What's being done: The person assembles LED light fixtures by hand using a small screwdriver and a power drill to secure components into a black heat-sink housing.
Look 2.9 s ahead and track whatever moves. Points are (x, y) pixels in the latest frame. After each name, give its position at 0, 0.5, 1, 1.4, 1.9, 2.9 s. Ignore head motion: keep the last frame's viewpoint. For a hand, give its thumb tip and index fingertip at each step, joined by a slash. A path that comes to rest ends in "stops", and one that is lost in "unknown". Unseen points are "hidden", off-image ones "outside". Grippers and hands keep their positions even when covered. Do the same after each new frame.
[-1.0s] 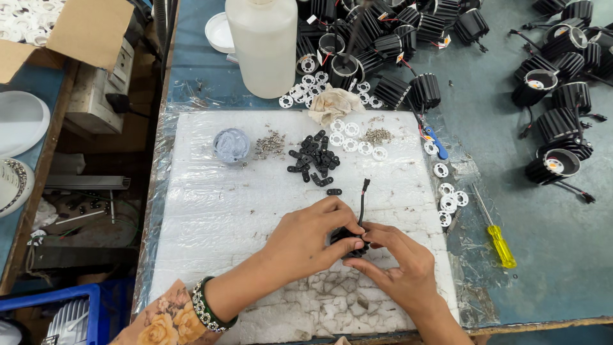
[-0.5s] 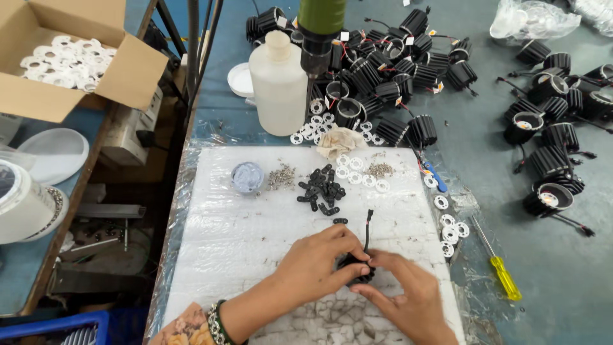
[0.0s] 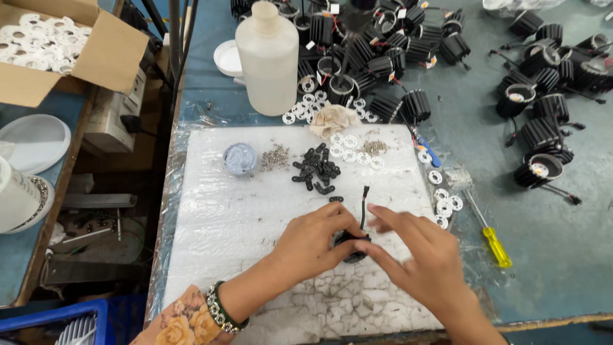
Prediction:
right hand: (362, 248)/(375, 211) (352, 265)/(366, 227) (353, 262)/(375, 224) (353, 264)/(370, 232) (356, 267)/(367, 229) (347, 261)/(365, 226)

